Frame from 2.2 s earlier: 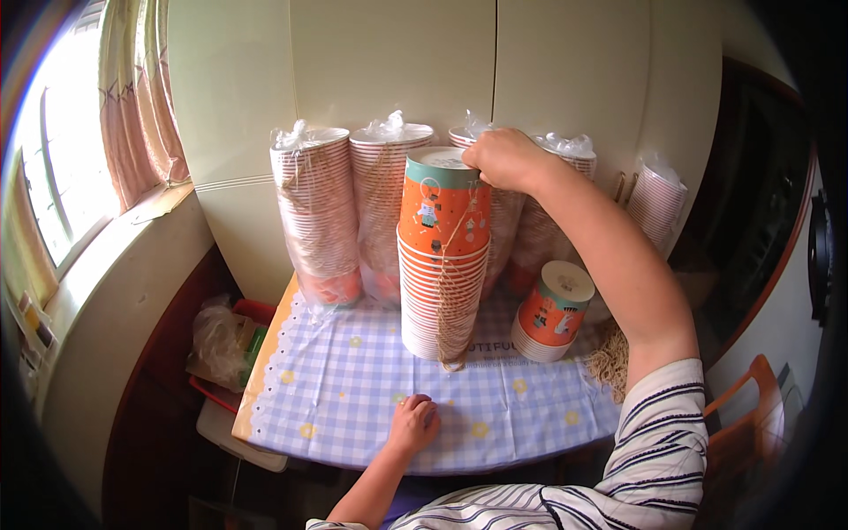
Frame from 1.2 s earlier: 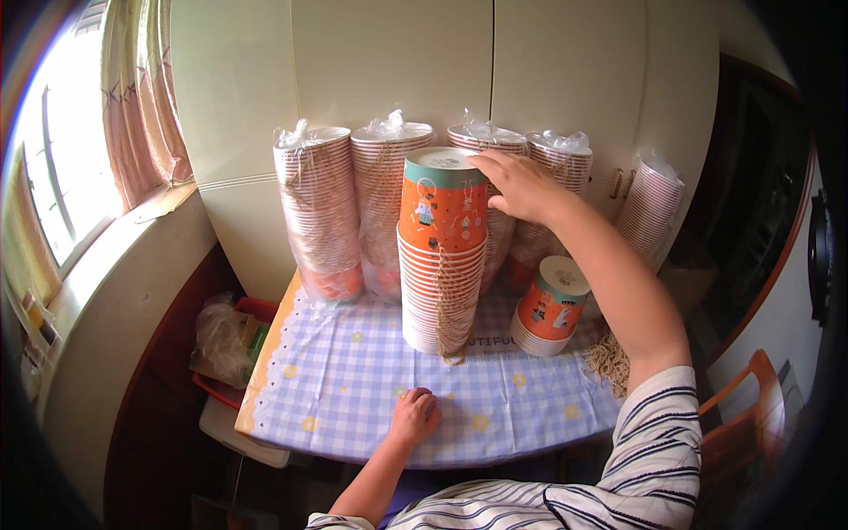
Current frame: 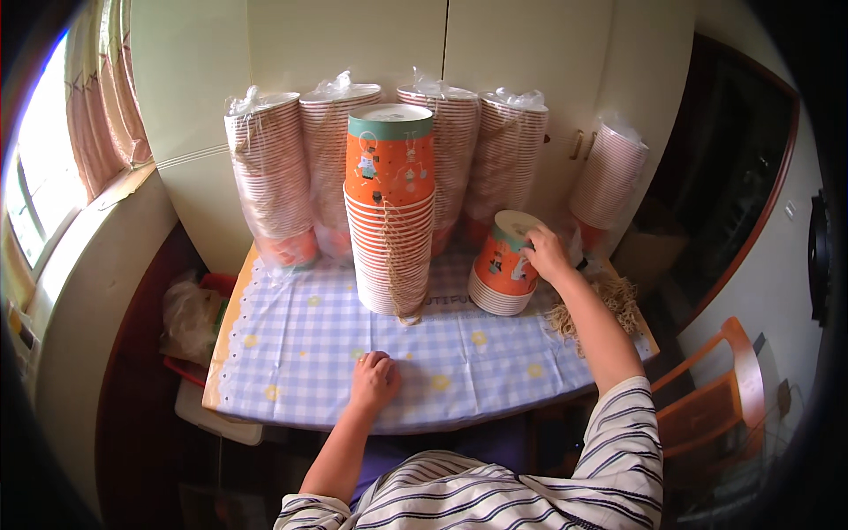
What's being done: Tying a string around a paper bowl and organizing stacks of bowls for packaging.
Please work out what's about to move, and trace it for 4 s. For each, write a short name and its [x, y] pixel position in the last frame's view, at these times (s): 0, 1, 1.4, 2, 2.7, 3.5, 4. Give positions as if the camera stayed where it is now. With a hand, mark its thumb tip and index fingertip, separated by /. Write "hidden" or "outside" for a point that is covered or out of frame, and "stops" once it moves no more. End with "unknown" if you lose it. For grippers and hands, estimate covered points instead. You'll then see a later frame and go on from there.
orange paper bowl with white inside: [510, 253] [519, 234] [522, 224] [528, 222] [518, 209] [528, 206] [534, 216]
left hand: [393, 369]/[392, 364] [392, 370]/[393, 364] [393, 370]/[393, 364] [392, 371]/[392, 367] [391, 370]/[392, 365] [511, 249]/[517, 251] [508, 255]/[510, 264]
right hand: [523, 251]/[528, 240] [538, 229]/[544, 223] [539, 216]/[547, 208] [537, 199]/[545, 193] [534, 185]/[543, 180] [554, 190]/[562, 186] [545, 196]/[554, 194]

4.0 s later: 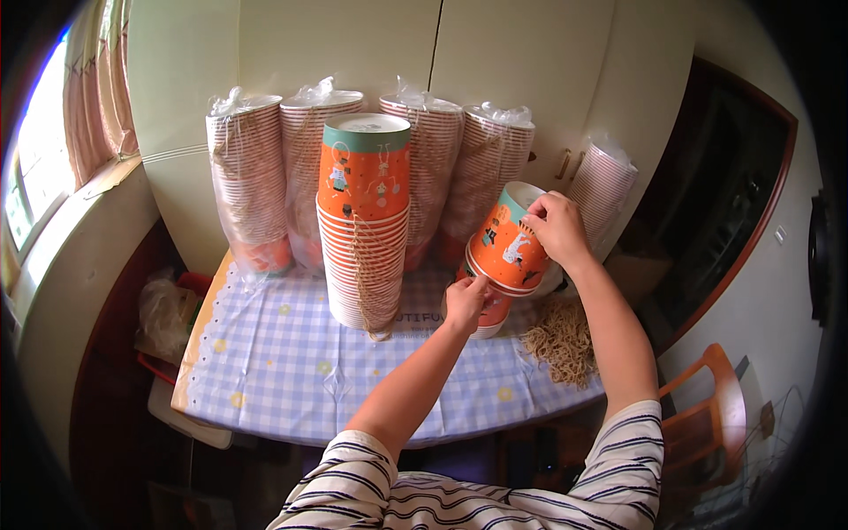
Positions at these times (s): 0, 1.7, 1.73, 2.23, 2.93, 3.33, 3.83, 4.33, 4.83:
orange paper bowl with white inside: [511, 237] [407, 373] [405, 378] [415, 391] [415, 401] [417, 411] [422, 414] [419, 398] [422, 424]
left hand: [483, 275]/[486, 284] [368, 373]/[366, 349] [363, 370]/[364, 348] [374, 356]/[380, 349] [369, 377]/[383, 361] [375, 380]/[388, 370] [374, 377]/[388, 372] [371, 380]/[380, 364] [384, 391]/[398, 380]
right hand: [525, 217]/[535, 215] [455, 396]/[449, 401] [456, 395]/[453, 399] [451, 360]/[445, 354] [455, 366]/[449, 359] [456, 371]/[447, 367] [459, 372]/[451, 368] [468, 368]/[463, 357] [450, 373]/[442, 366]

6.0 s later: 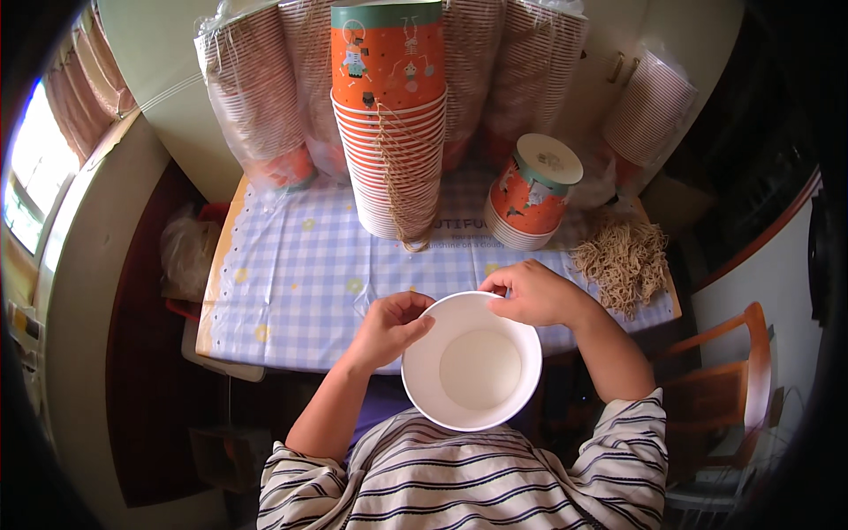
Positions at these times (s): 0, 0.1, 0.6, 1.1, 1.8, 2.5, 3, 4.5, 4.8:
orange paper bowl with white inside: [472, 360] [468, 363] [464, 360] [464, 359] [462, 333] [461, 296] stops
left hand: [431, 317]/[437, 308] [430, 319]/[437, 310] [431, 312]/[437, 311] [437, 314]/[428, 306] [434, 303]/[420, 274] [383, 299]/[382, 284] [381, 305]/[382, 294] [388, 313]/[387, 304] [389, 312]/[388, 304]
right hand: [498, 304]/[487, 293] [496, 307]/[487, 301] [496, 304]/[485, 304] [490, 307]/[483, 301] [483, 281]/[473, 277] [683, 413]/[622, 432] [710, 497]/[645, 501] [723, 458]/[654, 492] [732, 434]/[667, 478]

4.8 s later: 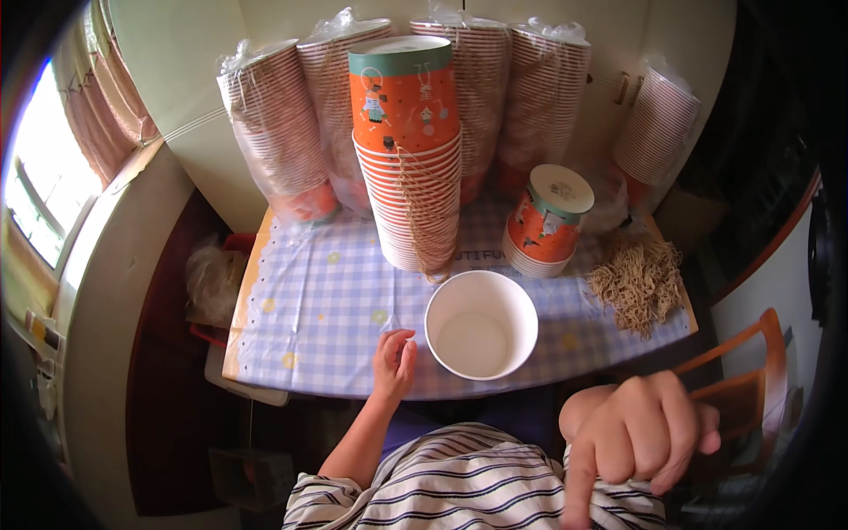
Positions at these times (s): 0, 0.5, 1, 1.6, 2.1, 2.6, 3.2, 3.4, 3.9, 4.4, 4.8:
piece of jute string: hidden hidden hidden hidden [602, 273] [681, 193] [724, 185] [663, 228] [471, 375] [482, 374] [482, 383]
left hand: [413, 341]/[412, 333] [410, 342]/[409, 333] [409, 342]/[409, 334] [410, 342]/[409, 336] [412, 342]/[411, 335] [412, 342]/[412, 336] [413, 341]/[412, 334] [409, 343]/[408, 338] [441, 376]/[444, 365] [477, 385]/[480, 373] [475, 389]/[479, 380]

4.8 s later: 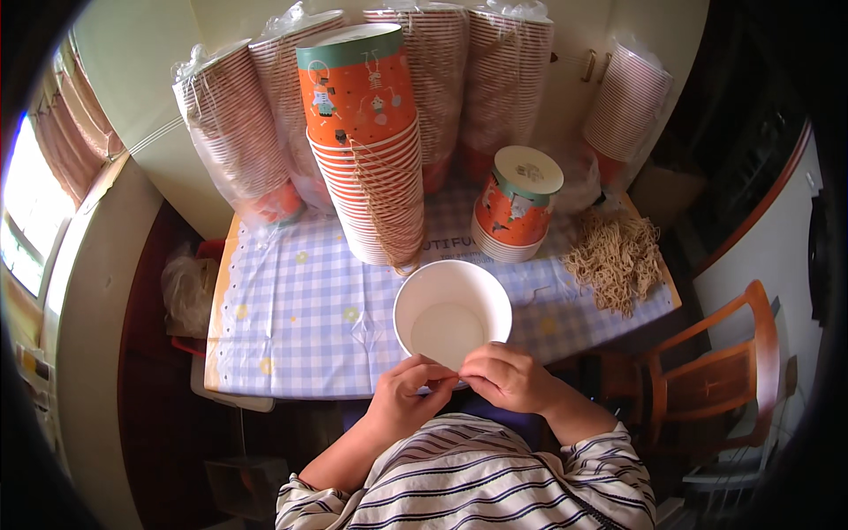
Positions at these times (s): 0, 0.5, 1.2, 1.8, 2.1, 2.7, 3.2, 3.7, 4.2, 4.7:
piece of jute string: [457, 376] [455, 376] [463, 383] [461, 389] [460, 398] [460, 406] [456, 389] [449, 392] [447, 391] hidden
left hand: [451, 383]/[453, 374] [450, 387]/[453, 373] [454, 392]/[458, 382] [452, 397]/[459, 391] [448, 403]/[456, 399] [458, 416]/[457, 403] [435, 403]/[434, 400] [412, 386]/[410, 383] stops
right hand: [467, 377]/[466, 369] [471, 381]/[470, 374] [471, 383]/[471, 377] [470, 393]/[471, 386] [466, 400]/[469, 394] [460, 413]/[463, 404] [516, 435]/[505, 425] [554, 401]/[568, 399] [554, 405]/[569, 393] [553, 402]/[579, 392]

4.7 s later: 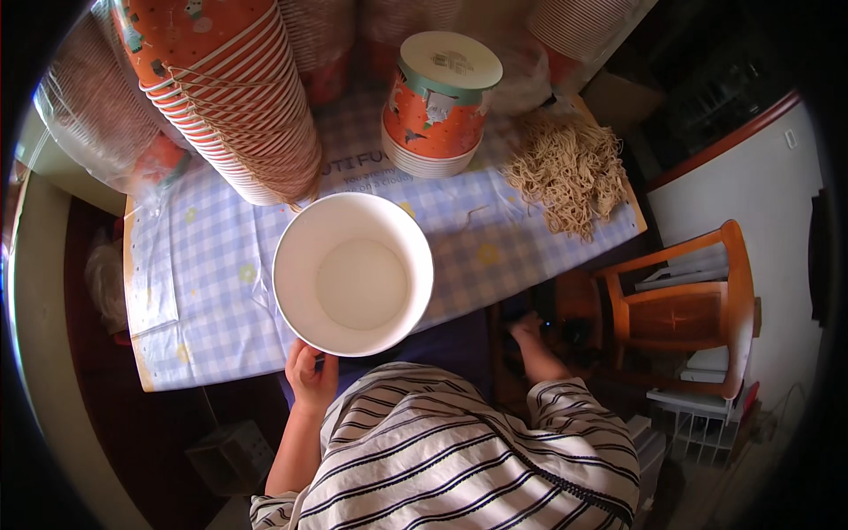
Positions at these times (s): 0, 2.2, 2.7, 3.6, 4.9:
left hand: [331, 347]/[325, 346] [365, 386]/[360, 384] [360, 381]/[357, 381] unknown
right hand: [506, 325]/[532, 313] [380, 382]/[370, 383] [386, 373]/[381, 372] [454, 189]/[454, 188] [449, 190]/[450, 189]

